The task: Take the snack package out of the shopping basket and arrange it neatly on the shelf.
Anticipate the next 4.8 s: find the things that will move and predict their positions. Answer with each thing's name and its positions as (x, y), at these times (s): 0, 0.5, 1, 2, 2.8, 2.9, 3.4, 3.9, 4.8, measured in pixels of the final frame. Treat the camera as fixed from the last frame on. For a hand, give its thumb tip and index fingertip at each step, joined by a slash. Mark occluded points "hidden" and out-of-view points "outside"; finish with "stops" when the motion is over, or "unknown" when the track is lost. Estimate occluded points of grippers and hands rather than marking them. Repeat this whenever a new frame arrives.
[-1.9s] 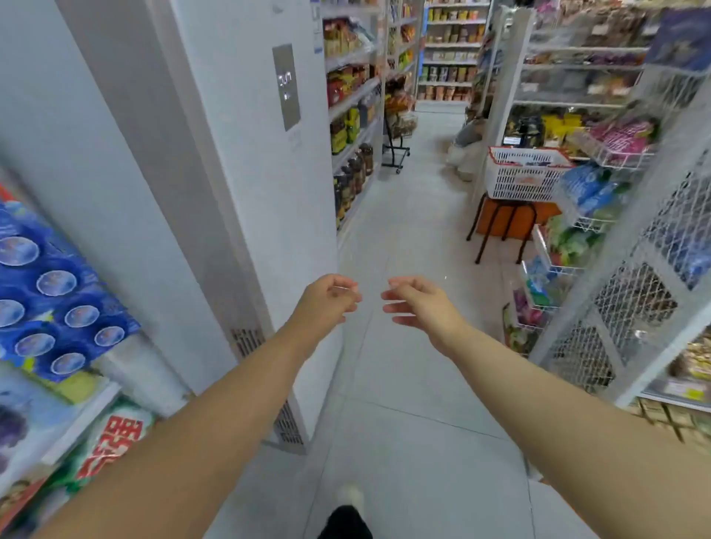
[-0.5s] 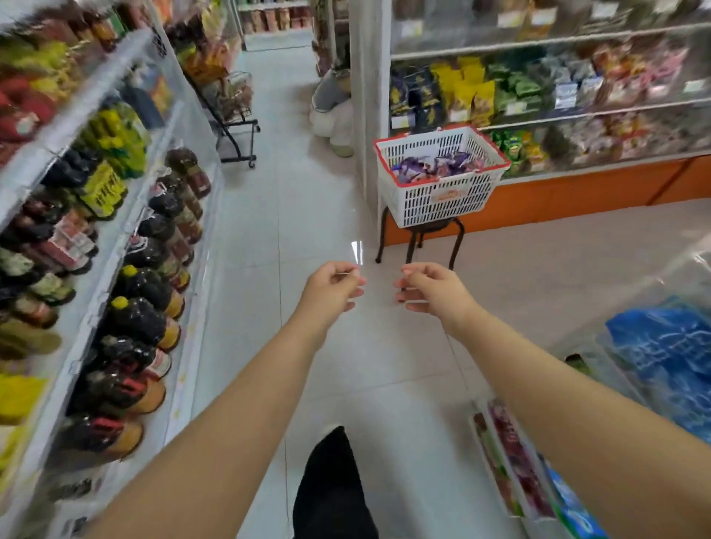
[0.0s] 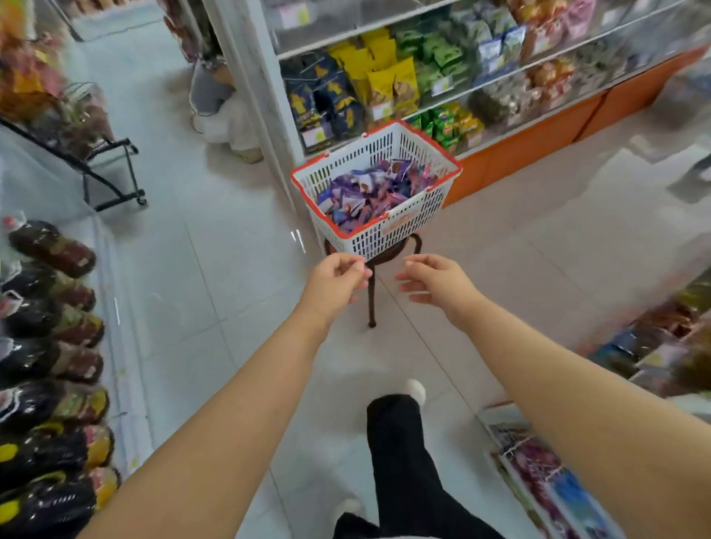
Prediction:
purple and white snack packet: hidden hidden hidden (426, 135) (390, 180) (390, 181) (390, 119) (406, 6) outside
left hand: (357, 261)/(363, 260) (423, 139)/(427, 141) (437, 93)/(441, 95) (415, 140)/(416, 135) (406, 165)/(402, 172) (405, 163)/(401, 172) (386, 124)/(380, 123) (386, 16)/(379, 6) (370, 0)/outside
right hand: (406, 262)/(402, 262) (459, 151)/(454, 153) (464, 90)/(462, 94) (421, 103)/(417, 109) (391, 171)/(391, 175) (392, 173)/(391, 179) (390, 116)/(384, 122) (406, 18)/(405, 9) outside

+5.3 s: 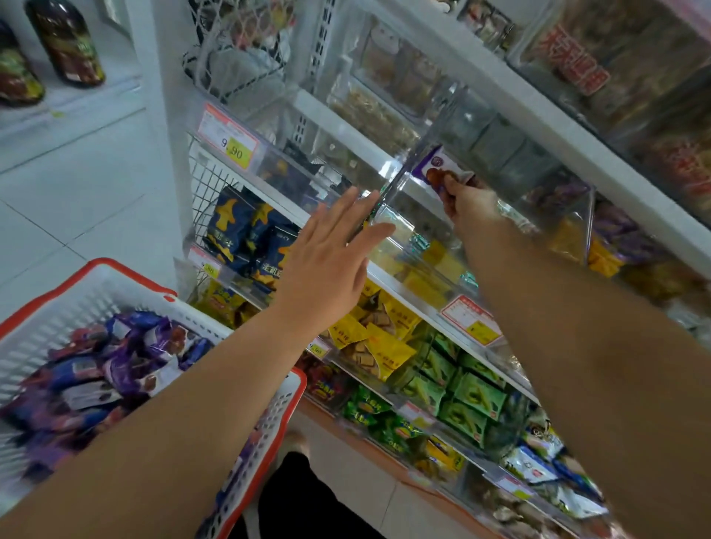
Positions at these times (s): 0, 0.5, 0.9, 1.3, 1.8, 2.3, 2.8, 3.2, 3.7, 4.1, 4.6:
left hand: (363, 257)/(384, 224) (361, 258)/(384, 227) (361, 268)/(385, 225) (369, 266)/(393, 213) (355, 266)/(384, 223) (357, 264)/(385, 224) (359, 267)/(386, 223) (358, 269)/(386, 223) (362, 272)/(388, 222) (263, 354)/(274, 329) (152, 451)/(161, 429)
right hand: (443, 179)/(451, 176) (440, 172)/(446, 169) (437, 203)/(445, 202) (443, 215)/(450, 209) (439, 179)/(466, 178) (443, 180)/(464, 178) (442, 176)/(457, 177) (440, 180)/(457, 178) (429, 189)/(442, 185) (345, 332)/(357, 324) (207, 442)/(214, 421)

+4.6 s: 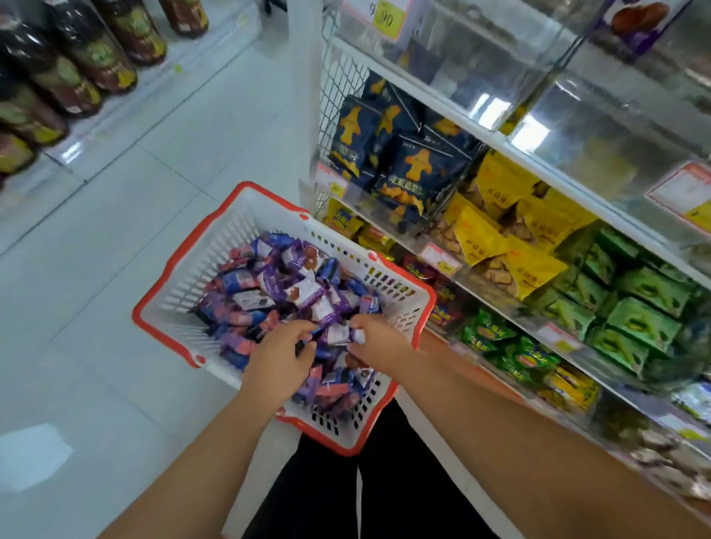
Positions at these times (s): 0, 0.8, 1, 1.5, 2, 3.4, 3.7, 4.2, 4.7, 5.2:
purple and white snack packet: (341, 335) (363, 312) (375, 287) (430, 264) (597, 205) (643, 12) (644, 10) (647, 9) stops
left hand: (312, 343)/(315, 327) (374, 314)/(364, 293) (371, 273)/(370, 277) (412, 263)/(410, 258) (544, 181)/(556, 190) (548, 149)/(587, 79) (545, 151)/(584, 83) (543, 152)/(582, 84) (542, 155)/(586, 84) (467, 179)/(487, 144)
right hand: (351, 343)/(353, 327) (380, 292)/(374, 308) (390, 297)/(384, 295) (436, 277)/(436, 275) (566, 228)/(571, 229) (623, 50)/(633, 45) (626, 49)/(632, 42) (638, 44)/(648, 35) (651, 50)/(673, 52) (558, 142)/(584, 115)

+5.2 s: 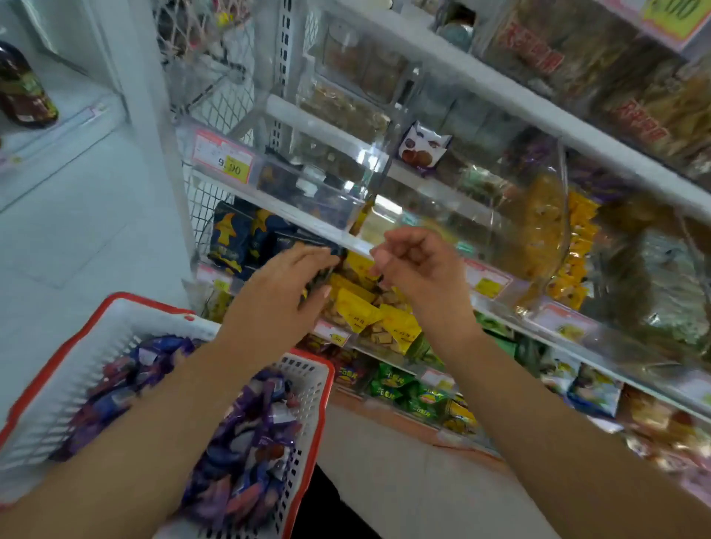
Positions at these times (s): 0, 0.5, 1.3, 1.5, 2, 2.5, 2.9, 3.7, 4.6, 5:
purple and white snack packet: hidden (241, 435) (235, 401) (253, 393) (335, 346) (403, 278) (468, 171) (424, 158) (423, 160) (420, 163)
left hand: (324, 285)/(334, 256) (178, 466)/(187, 439) (226, 419)/(216, 371) (250, 395)/(240, 348) (344, 356)/(343, 320) (379, 282)/(385, 261) (387, 235)/(380, 180) (378, 240)/(375, 176) (373, 241)/(375, 178) (376, 245)/(375, 181)
right hand: (375, 260)/(385, 243) (234, 447)/(241, 428) (256, 403)/(255, 404) (278, 381)/(282, 393) (342, 354)/(338, 330) (405, 300)/(410, 279) (456, 186)/(466, 189) (419, 170)/(429, 162) (425, 170)/(443, 168) (430, 184)/(445, 173)

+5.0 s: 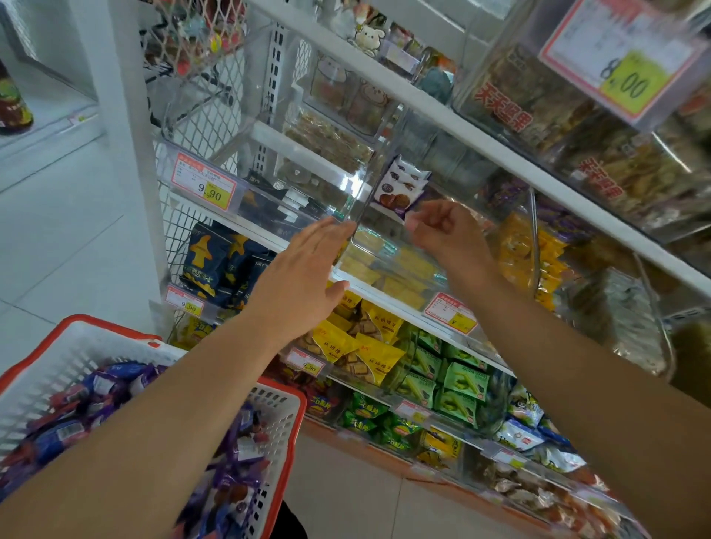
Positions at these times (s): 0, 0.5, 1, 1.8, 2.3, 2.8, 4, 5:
purple and white snack packet: (233, 497) (233, 497) (233, 467) (200, 441) (266, 414) (351, 328) (392, 206) (394, 205)
left hand: (350, 279)/(351, 217) (189, 461)/(193, 457) (127, 526)/(128, 529) (204, 460)/(196, 422) (258, 392)/(257, 352) (324, 323)/(320, 309) (331, 283)/(332, 219) (336, 281)/(339, 220)
right hand: (405, 222)/(419, 211) (248, 468)/(249, 466) (222, 486)/(228, 462) (223, 449)/(236, 430) (276, 402)/(279, 360) (351, 344)/(359, 350) (390, 219)/(398, 218) (398, 231)/(407, 211)

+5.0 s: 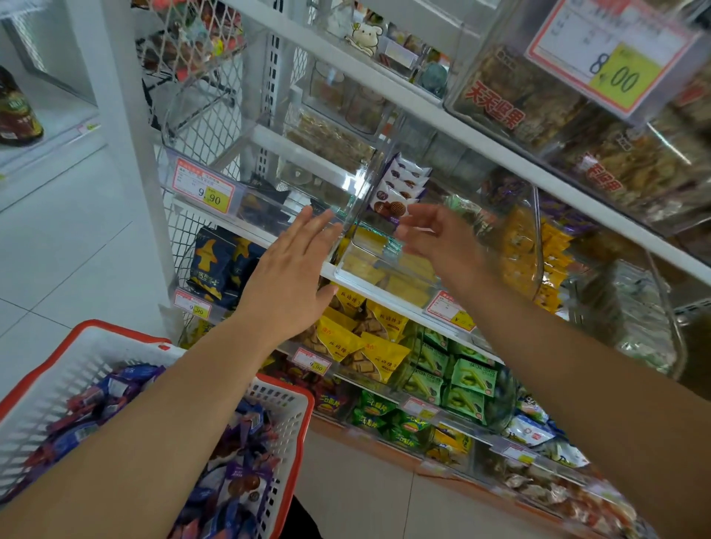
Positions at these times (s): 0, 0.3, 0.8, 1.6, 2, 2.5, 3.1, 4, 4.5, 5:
purple and white snack packet: (243, 488) (243, 488) (229, 484) (252, 393) (352, 300) (398, 213) (390, 215) stops
left hand: (338, 282)/(339, 221) (257, 360)/(261, 347) (172, 527)/(178, 519) (236, 415)/(237, 389) (335, 325)/(333, 287) (353, 278)/(343, 213) (353, 283)/(343, 215) stops
right hand: (398, 230)/(406, 210) (294, 394)/(292, 374) (249, 497)/(236, 453) (255, 410)/(259, 393) (357, 315)/(356, 304) (397, 225)/(405, 218) (384, 225)/(399, 225) (400, 223)/(408, 217) (393, 227)/(407, 225) (399, 224)/(417, 224)

